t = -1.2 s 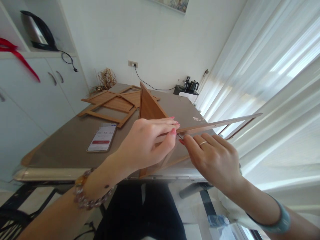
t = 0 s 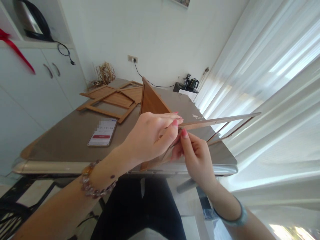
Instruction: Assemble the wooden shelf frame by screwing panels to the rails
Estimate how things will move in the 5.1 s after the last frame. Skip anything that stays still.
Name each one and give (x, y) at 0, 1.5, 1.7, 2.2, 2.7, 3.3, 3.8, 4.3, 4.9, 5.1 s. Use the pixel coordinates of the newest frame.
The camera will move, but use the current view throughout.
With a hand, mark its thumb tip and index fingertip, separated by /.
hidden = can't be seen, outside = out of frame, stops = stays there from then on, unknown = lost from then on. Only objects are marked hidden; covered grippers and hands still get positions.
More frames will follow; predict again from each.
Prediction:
small metal hex key: (180, 132) (186, 124) (184, 130) (183, 130) (180, 132) (178, 132) (172, 136) (170, 134) (186, 125) (183, 126)
left hand: (175, 123)/(181, 131) (175, 121)/(183, 126) (180, 123)/(183, 130) (178, 125)/(183, 124) (178, 125)/(184, 124) (184, 133)/(185, 123) (170, 138)/(185, 128) (169, 133)/(184, 121) (175, 130)/(184, 120) (175, 130)/(184, 120)
right hand: (183, 132)/(176, 150) (184, 127)/(189, 137) (187, 124)/(190, 142) (186, 130)/(200, 121) (183, 132)/(181, 150) (184, 129)/(176, 154) (183, 127)/(183, 152) (179, 135)/(178, 134) (183, 131)/(184, 136) (181, 131)/(183, 134)

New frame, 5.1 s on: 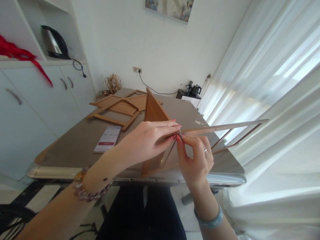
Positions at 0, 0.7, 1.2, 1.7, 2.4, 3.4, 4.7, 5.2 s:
small metal hex key: (181, 135) (195, 140) (200, 157) (189, 152) (184, 139) (178, 132) (177, 125) (177, 125)
left hand: (173, 138)/(182, 128) (176, 140)/(182, 130) (176, 138)/(182, 130) (174, 139)/(181, 128) (175, 139)/(182, 128) (174, 133)/(180, 125) (173, 122)/(180, 119) (173, 123)/(180, 119)
right hand: (179, 139)/(180, 142) (191, 143)/(189, 144) (194, 162)/(193, 157) (196, 158)/(197, 151) (191, 151)/(187, 142) (185, 142)/(180, 135) (181, 124)/(173, 141) (171, 134)/(181, 136)

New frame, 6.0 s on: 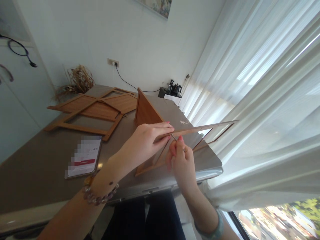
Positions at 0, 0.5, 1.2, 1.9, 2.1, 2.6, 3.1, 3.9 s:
small metal hex key: (174, 138) (175, 138) (176, 140) (176, 139) (174, 139) (181, 139) (196, 147) (209, 156)
left hand: (169, 136)/(176, 131) (170, 137)/(175, 131) (172, 137)/(177, 133) (171, 137)/(177, 134) (170, 137)/(176, 132) (171, 136)/(176, 131) (171, 139)/(176, 129) (173, 142)/(178, 126)
right hand: (180, 135)/(175, 158) (180, 137)/(172, 155) (177, 145)/(185, 151) (179, 141)/(184, 161) (179, 145)/(189, 160) (185, 144)/(194, 163) (200, 150)/(204, 174) (215, 160)/(213, 189)

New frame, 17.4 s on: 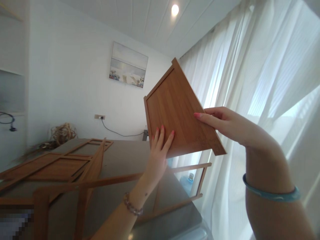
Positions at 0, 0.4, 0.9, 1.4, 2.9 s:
wooden shelf panel: (176, 113) (165, 117) (152, 138) (146, 154) (147, 166)
left hand: (161, 149)/(172, 132) (164, 154)/(162, 132) (22, 142)/(16, 129) (85, 168)/(84, 164) (91, 170)/(91, 165)

